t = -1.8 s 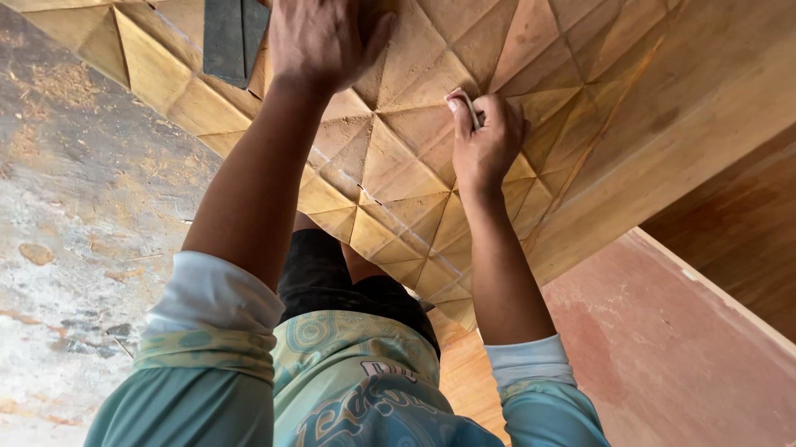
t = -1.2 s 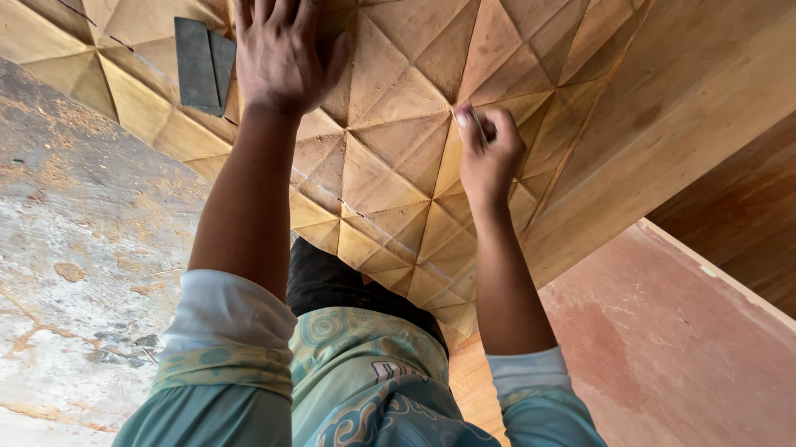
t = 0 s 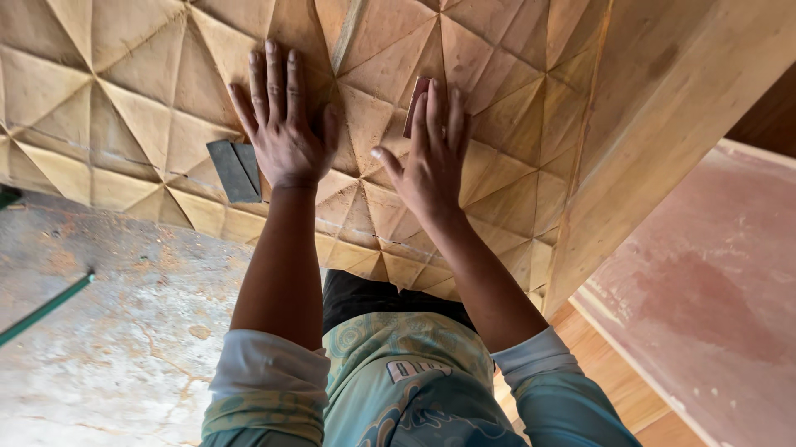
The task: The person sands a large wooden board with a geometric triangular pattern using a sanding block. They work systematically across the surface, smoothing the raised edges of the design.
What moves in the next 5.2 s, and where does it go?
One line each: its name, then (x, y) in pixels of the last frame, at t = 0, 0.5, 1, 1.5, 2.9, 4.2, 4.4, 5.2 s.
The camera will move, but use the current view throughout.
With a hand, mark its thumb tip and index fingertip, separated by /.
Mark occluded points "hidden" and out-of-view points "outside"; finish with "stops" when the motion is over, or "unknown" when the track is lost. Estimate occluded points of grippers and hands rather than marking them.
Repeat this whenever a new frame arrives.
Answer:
small reddish sanding block: (417, 106) (453, 144) (483, 176) (486, 145) hidden hidden hidden (507, 75)
left hand: (330, 103)/(291, 49) (331, 104)/(288, 53) (328, 108)/(282, 56) (340, 108)/(282, 88) (348, 101)/(284, 82) stops
right hand: (374, 149)/(428, 93) (390, 117)/(413, 80) (492, 183)/(489, 171) (489, 170)/(491, 143) (439, 123)/(503, 86) (437, 127)/(501, 92) (443, 123)/(503, 92) (444, 117)/(504, 86)

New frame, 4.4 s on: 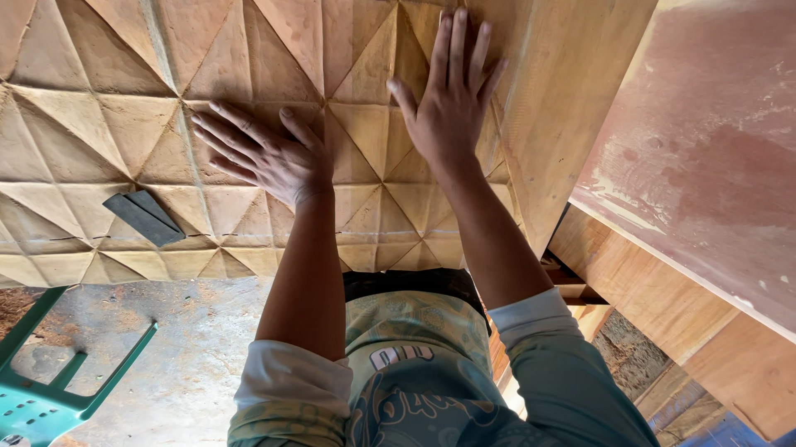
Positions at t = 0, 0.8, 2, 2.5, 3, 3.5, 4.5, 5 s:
small reddish sanding block: hidden (445, 26) (446, 77) (452, 40) (454, 37) (447, 75) hidden hidden
left hand: (280, 107)/(212, 104) (279, 104)/(210, 103) (285, 103)/(217, 101) (287, 104)/(220, 101) (287, 102)/(220, 98) (288, 103)/(220, 100) (298, 101)/(232, 96) (298, 100)/(230, 95)
right hand: (389, 100)/(447, 47) (390, 93)/(447, 40) (393, 99)/(448, 47) (397, 92)/(453, 41) (400, 98)/(454, 48) (394, 98)/(450, 45) (411, 114)/(443, 36) (406, 114)/(446, 45)

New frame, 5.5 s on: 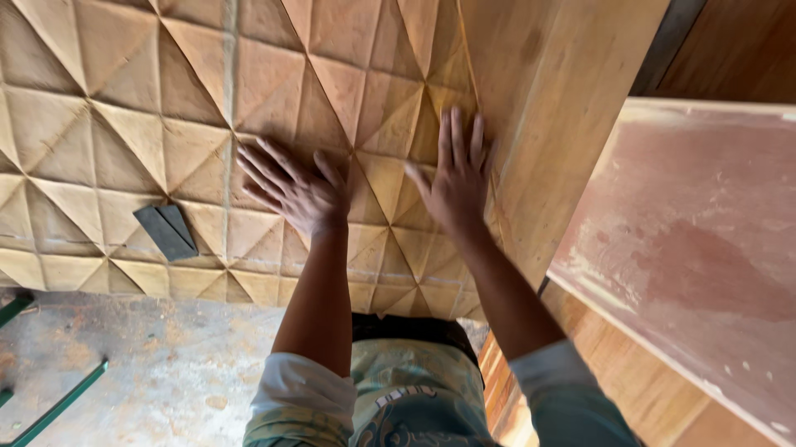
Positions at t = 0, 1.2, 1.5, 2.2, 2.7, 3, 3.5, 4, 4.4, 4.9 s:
small reddish sanding block: hidden hidden (453, 125) (453, 132) (447, 101) (447, 101) (447, 101) (447, 102) (469, 123) (468, 148)
right hand: (407, 163)/(450, 113) (405, 155)/(452, 105) (406, 154)/(454, 105) (406, 159)/(454, 111) (404, 158)/(451, 109) (406, 159)/(444, 107) (407, 160)/(446, 105) (460, 86)/(469, 75) (465, 115)/(473, 109) (463, 134)/(471, 145)

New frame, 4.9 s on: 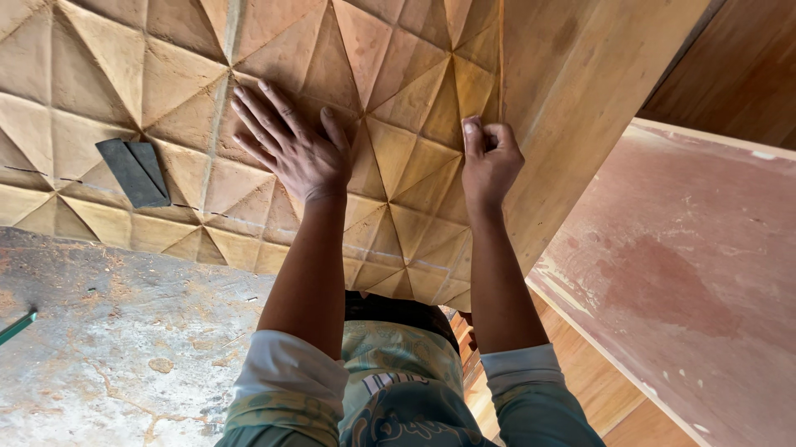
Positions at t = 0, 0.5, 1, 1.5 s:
small reddish sanding block: (474, 132) (473, 119) (467, 94) (463, 106)
left hand: (322, 101)/(257, 80) (327, 106)/(260, 85) (389, 330)/(406, 324) (393, 360)/(395, 355)
right hand: (471, 116)/(478, 129) (472, 113)/(481, 125) (464, 90)/(468, 106) (455, 96)/(463, 115)

